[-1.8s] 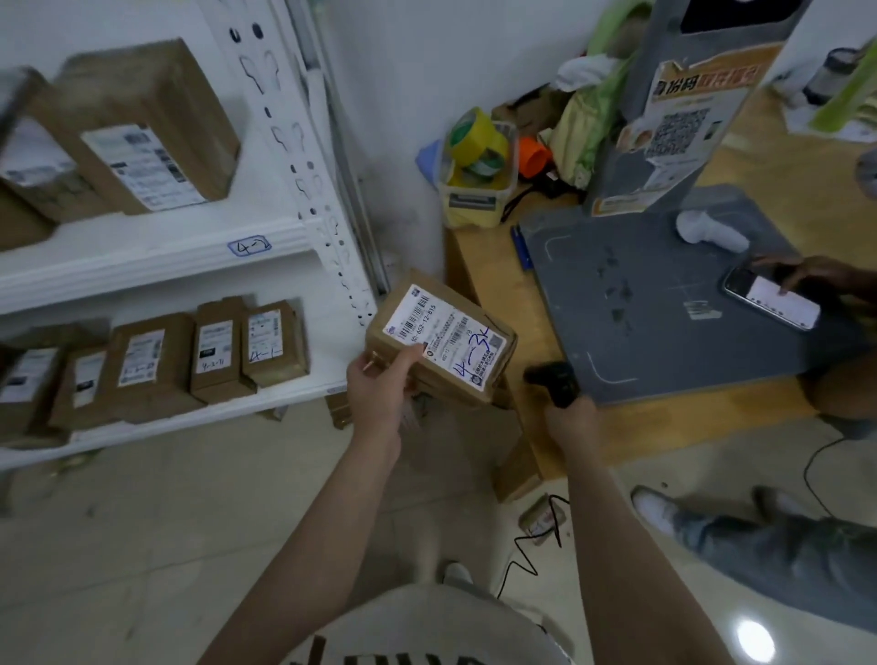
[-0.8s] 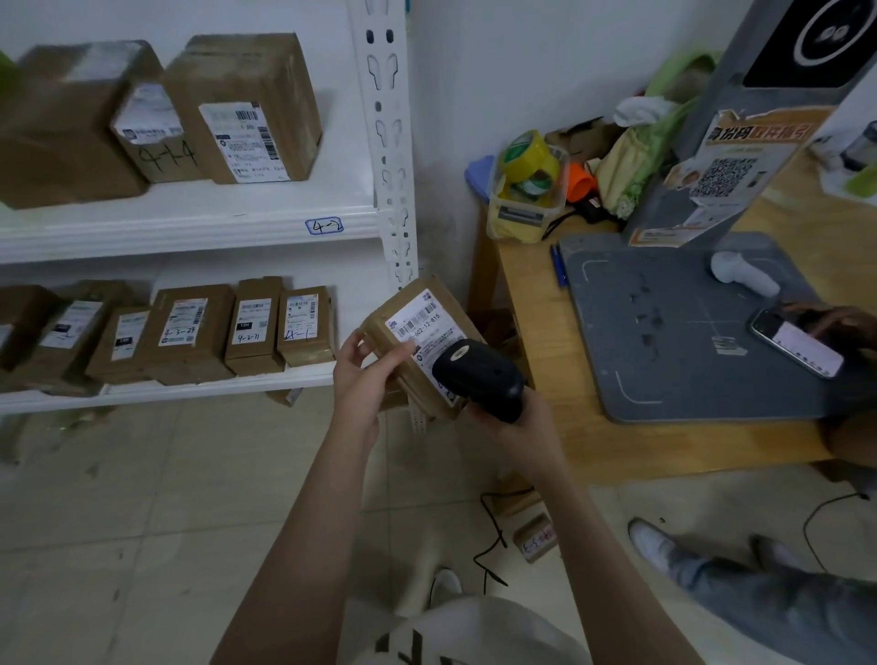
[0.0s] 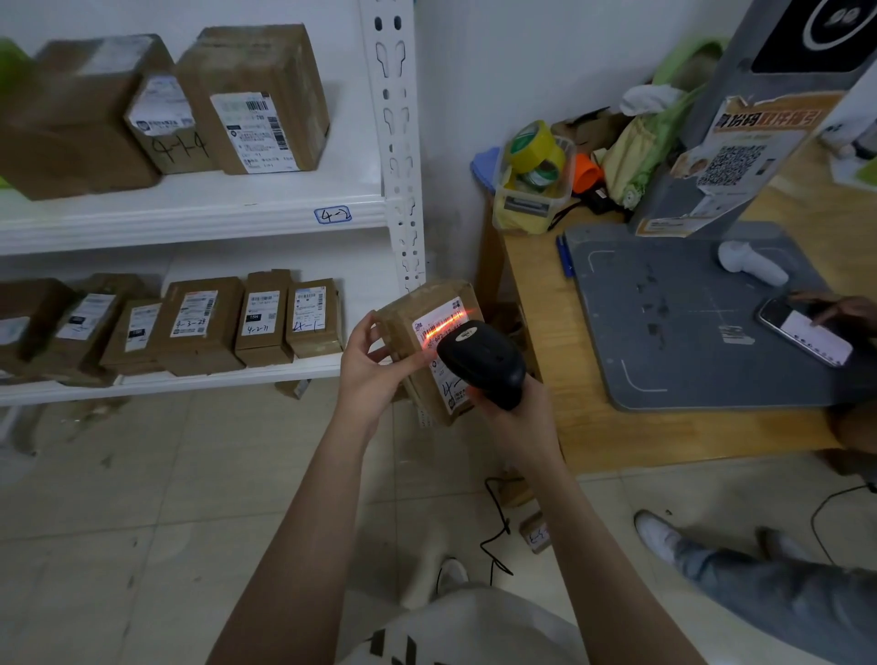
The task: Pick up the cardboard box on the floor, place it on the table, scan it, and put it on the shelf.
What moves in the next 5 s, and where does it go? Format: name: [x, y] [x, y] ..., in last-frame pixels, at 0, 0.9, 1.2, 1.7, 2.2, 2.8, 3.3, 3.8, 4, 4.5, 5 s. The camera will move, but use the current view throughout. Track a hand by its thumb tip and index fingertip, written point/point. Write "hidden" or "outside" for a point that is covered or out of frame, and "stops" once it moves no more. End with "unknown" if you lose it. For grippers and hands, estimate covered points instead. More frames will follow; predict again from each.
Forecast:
small cardboard box with blue handwriting: [432, 350] [484, 359] [474, 353] [427, 199] outside hidden hidden hidden hidden hidden hidden
black handheld barcode scanner: [482, 363] [588, 402] [590, 400] [604, 415] stops
left hand: [432, 350]/[381, 308] [477, 349]/[431, 322] [468, 344]/[425, 318] [396, 183]/[371, 177] unknown
right hand: [473, 391]/[476, 383] [588, 430]/[591, 421] [577, 420]/[615, 411] [532, 220]/[519, 211] unknown

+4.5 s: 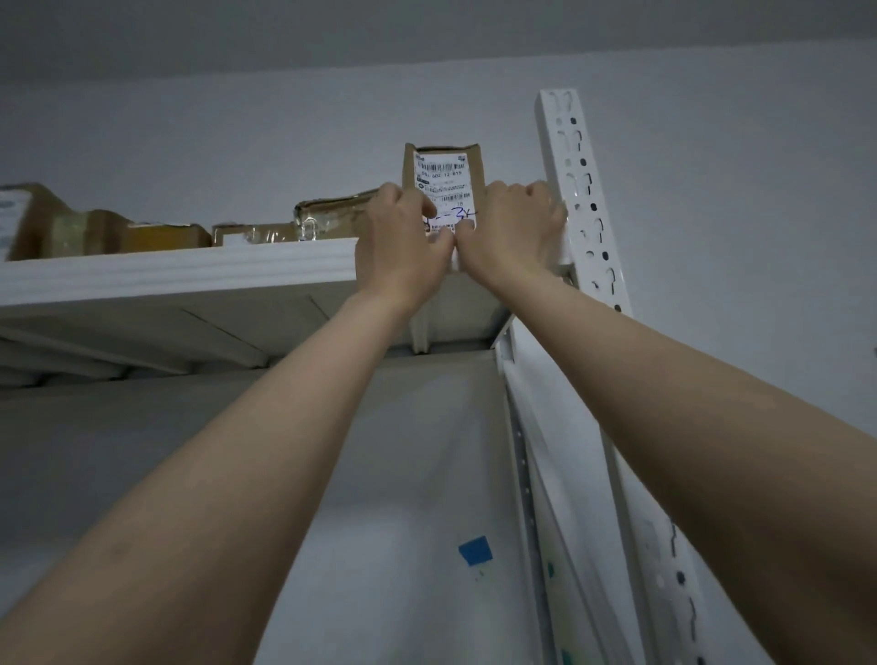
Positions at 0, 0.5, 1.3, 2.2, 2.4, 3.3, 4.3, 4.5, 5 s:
left hand: [438, 225]/[430, 217] outside unknown
right hand: [476, 215]/[489, 207] outside unknown

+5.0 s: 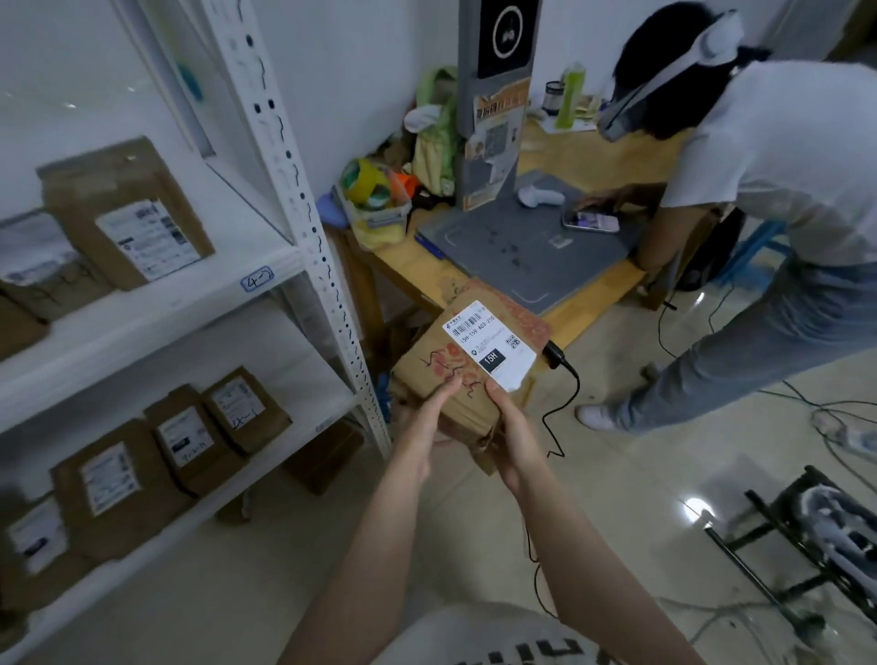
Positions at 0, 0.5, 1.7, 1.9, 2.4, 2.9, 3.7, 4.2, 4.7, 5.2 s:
black handheld barcode scanner: [554, 355] [554, 355] [498, 296] [475, 268] [461, 263] [457, 273] [459, 278] [495, 275] [512, 313] [507, 316]
cardboard box with red print: [470, 359] [423, 287] [407, 247] [417, 246] [429, 259] [431, 273] [427, 275] [417, 283] [402, 300] [391, 313]
left hand: [466, 374]/[429, 378] [416, 319]/[369, 338] [397, 286]/[343, 308] [406, 288]/[349, 307] [414, 316]/[349, 316] [415, 330]/[348, 330] [408, 330]/[340, 336] [402, 333]/[336, 348] [389, 350]/[333, 371] [381, 362]/[333, 384]
right hand: [480, 381]/[476, 389] [514, 331]/[512, 337] [504, 314]/[504, 310] [478, 290]/[479, 284] [461, 288]/[471, 292] [462, 297]/[472, 304] [462, 303]/[479, 303] [492, 293]/[495, 285] [523, 336]/[520, 330] [518, 334]/[521, 321]

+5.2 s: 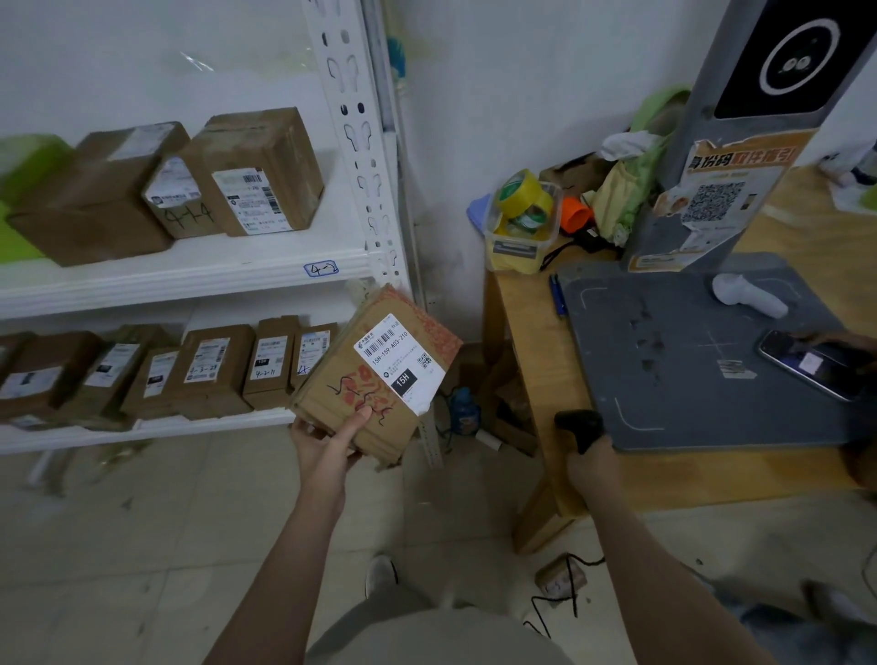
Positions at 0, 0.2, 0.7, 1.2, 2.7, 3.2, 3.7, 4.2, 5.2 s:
black handheld barcode scanner: [581, 428] [582, 429] [585, 449] stops
cardboard box with red print: [377, 374] [364, 383] [291, 431] [279, 389] [359, 343] [359, 342] [372, 345] stops
left hand: [366, 410]/[323, 402] [356, 418]/[313, 412] [285, 435]/[260, 464] [271, 413]/[182, 414] [367, 373]/[323, 362] [367, 359]/[323, 362] [346, 368]/[349, 381] [308, 412]/[315, 420] [255, 493]/[254, 504]
right hand: [578, 457]/[598, 443] [573, 461]/[603, 445] [415, 428]/[438, 405] [279, 410]/[295, 419] [364, 360]/[373, 352] [377, 359]/[379, 355] [365, 380]/[371, 367] [323, 417]/[331, 423] [305, 465]/[306, 440]

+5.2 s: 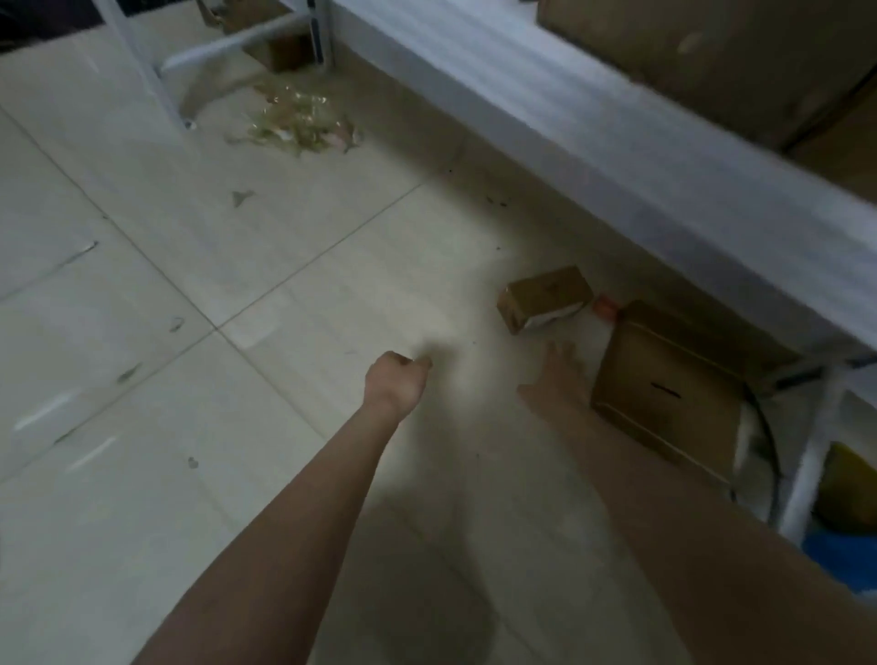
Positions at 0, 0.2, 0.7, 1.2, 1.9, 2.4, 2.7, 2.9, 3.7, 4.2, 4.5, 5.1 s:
narrow cardboard box marked 4-3-5: [545, 299] [545, 299] [549, 335] [593, 395] hidden hidden hidden hidden hidden hidden hidden hidden
left hand: [425, 360]/[415, 381] [431, 338]/[416, 354] [438, 329]/[416, 339] [507, 425]/[438, 457] unknown
right hand: [520, 384]/[553, 341] [519, 358]/[524, 299] [519, 336]/[513, 316] [607, 429]/[618, 435] unknown

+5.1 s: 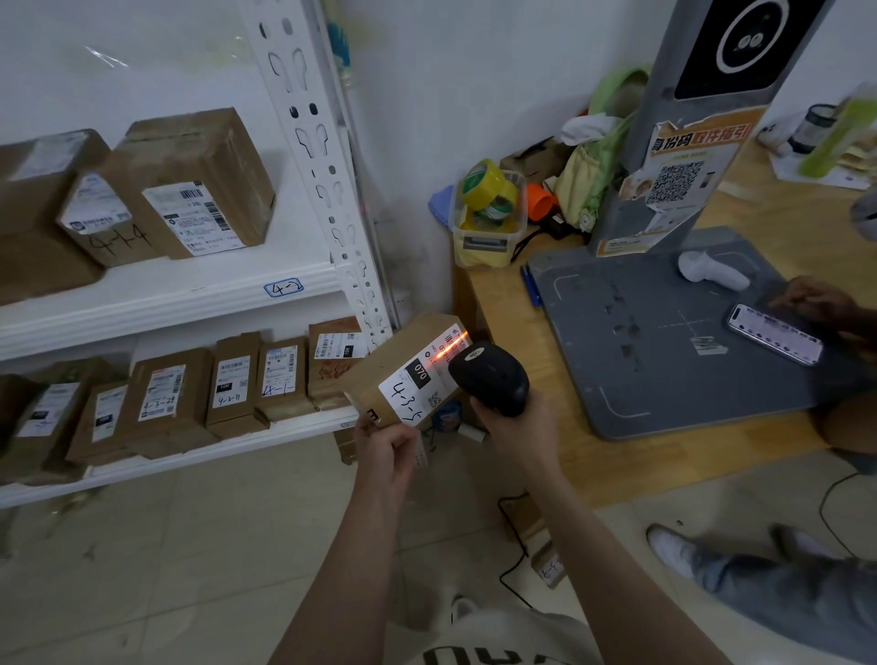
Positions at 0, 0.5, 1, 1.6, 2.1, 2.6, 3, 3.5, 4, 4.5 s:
black handheld barcode scanner: [491, 378] [497, 388] [563, 408] [564, 412] [559, 433] stops
narrow cardboard box marked 4-3-5: [408, 372] [408, 370] [405, 376] [406, 373] [312, 320] [167, 262] [244, 232] [264, 203] [276, 190] [281, 202]
left hand: [416, 432]/[389, 396] [417, 425]/[390, 396] [409, 418]/[394, 395] [409, 418]/[394, 395] [328, 376]/[315, 349] [208, 307]/[235, 313] [251, 246]/[291, 276] [279, 204]/[292, 230] [278, 195]/[314, 249] [413, 393]/[420, 400]
right hand: [475, 400]/[486, 404] [480, 408]/[488, 409] [559, 441]/[561, 431] [543, 435]/[590, 422] [365, 323]/[388, 303] [194, 284]/[230, 247] [256, 236]/[294, 231] [338, 263]/[348, 259] [360, 287]/[351, 286] [496, 452]/[479, 471]

